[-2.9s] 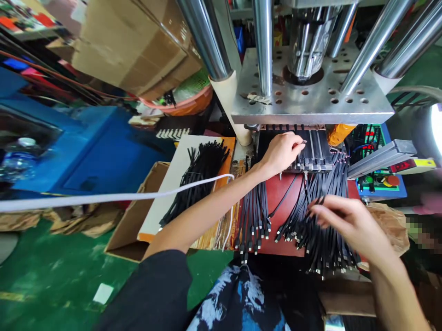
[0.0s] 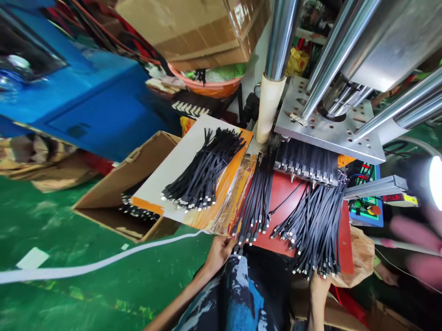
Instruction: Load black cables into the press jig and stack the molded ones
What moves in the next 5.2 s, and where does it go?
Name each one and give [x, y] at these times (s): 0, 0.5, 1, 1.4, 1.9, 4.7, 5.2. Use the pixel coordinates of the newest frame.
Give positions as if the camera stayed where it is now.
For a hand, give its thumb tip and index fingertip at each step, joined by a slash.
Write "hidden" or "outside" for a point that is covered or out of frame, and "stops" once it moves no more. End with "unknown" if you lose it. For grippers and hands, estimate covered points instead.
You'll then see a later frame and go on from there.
right hand: [314, 260]/[314, 252] [304, 264]/[304, 261] [290, 267]/[284, 280] [298, 249]/[291, 237] [299, 170]/[292, 157] unknown

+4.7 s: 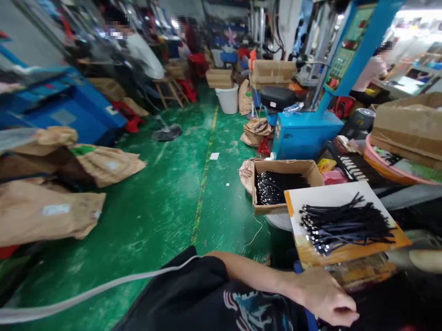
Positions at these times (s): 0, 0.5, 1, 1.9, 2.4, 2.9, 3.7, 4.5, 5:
left hand: [355, 320]/[342, 318] [353, 323]/[340, 312] [349, 304]/[339, 310] [357, 305]/[349, 309] [357, 305]/[350, 309] [358, 304]/[350, 310] [360, 309]/[348, 315] outside outside

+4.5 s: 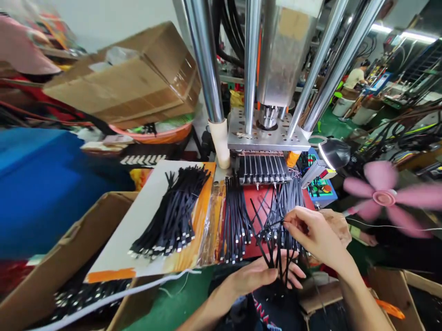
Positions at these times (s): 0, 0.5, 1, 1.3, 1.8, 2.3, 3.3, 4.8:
bunch of molded black cables: [278, 253] [275, 256] [275, 258] [264, 282] [208, 202] [178, 209] [178, 200] [178, 200]
flat black cable pair: hidden hidden hidden hidden hidden hidden [235, 204] [250, 213]
left hand: [275, 272]/[300, 259] [289, 282]/[287, 300] [285, 272]/[283, 293] [262, 322]/outside [160, 254]/[177, 231] [153, 241]/[150, 226] [229, 219]/[234, 227] [257, 196]/[261, 198]
right hand: [286, 223]/[287, 228] [285, 231]/[288, 237] [356, 240]/[354, 243] [287, 263]/[267, 264] [190, 199]/[189, 199] [234, 220]/[241, 218] [256, 219]/[261, 229] [250, 237]/[257, 248]

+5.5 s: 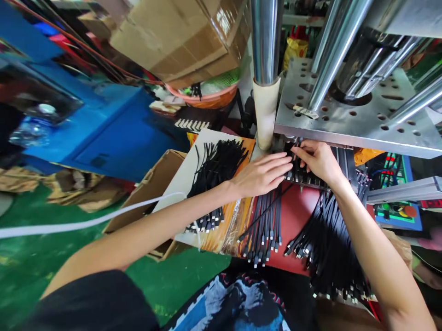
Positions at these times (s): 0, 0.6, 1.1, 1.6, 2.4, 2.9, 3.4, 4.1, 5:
flat black cable pair: hidden hidden hidden hidden [284, 223] [296, 228] [305, 262] [310, 250] [301, 258]
left hand: [282, 174]/[292, 164] [287, 188]/[296, 172] [297, 169]/[298, 149] [297, 139]/[295, 141] [293, 241]/[292, 238] [309, 242]/[302, 252] [295, 286]/[278, 300] [330, 244]/[325, 244] [325, 248]/[329, 249]
right hand: [289, 147]/[295, 158] [302, 146]/[302, 146] [307, 153]/[299, 141] [311, 139]/[301, 131] [349, 235]/[346, 239] [323, 241]/[323, 249] [319, 245]/[307, 241] [308, 254]/[303, 256] [301, 253]/[298, 257]

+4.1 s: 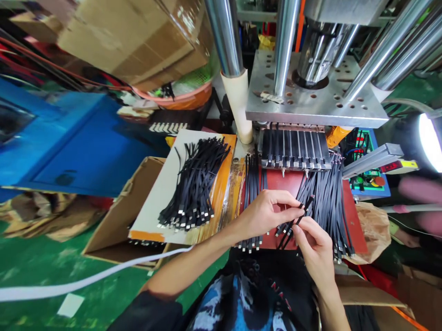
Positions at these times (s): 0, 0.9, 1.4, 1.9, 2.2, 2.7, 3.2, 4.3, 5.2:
flat black cable pair: [294, 223] [286, 231] [285, 189] [289, 147] [291, 147] [293, 145] [291, 146] [285, 144] [285, 144]
flat black cable pair: hidden hidden hidden hidden hidden hidden hidden [255, 200] [292, 224]
left hand: [307, 213]/[305, 215] [302, 215]/[306, 216] [283, 148]/[282, 151] [278, 172]/[287, 160] [282, 170]/[287, 159] [288, 177]/[293, 161] [292, 157]/[290, 138] [259, 197]/[252, 202] [290, 247]/[277, 258]
right hand: [294, 228]/[290, 231] [288, 229]/[285, 233] [282, 222]/[292, 234] [280, 143]/[286, 148] [284, 140]/[285, 138] [288, 140]/[288, 134] [301, 144]/[291, 135] [311, 207]/[317, 221] [295, 222]/[295, 237]

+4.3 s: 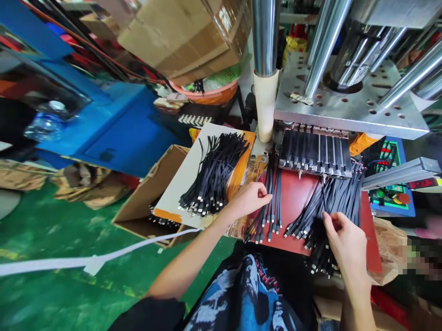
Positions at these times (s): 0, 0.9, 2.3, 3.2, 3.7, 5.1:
flat black cable pair: [267, 198] [307, 225] [323, 179] [331, 154] [327, 152] [321, 149]
left hand: [271, 195]/[264, 199] [299, 249]/[286, 257] [320, 145]/[319, 150] [320, 182]/[326, 167] [326, 150]/[325, 135] [288, 210]/[279, 222]
right hand: [323, 213]/[328, 228] [309, 224]/[306, 239] unknown

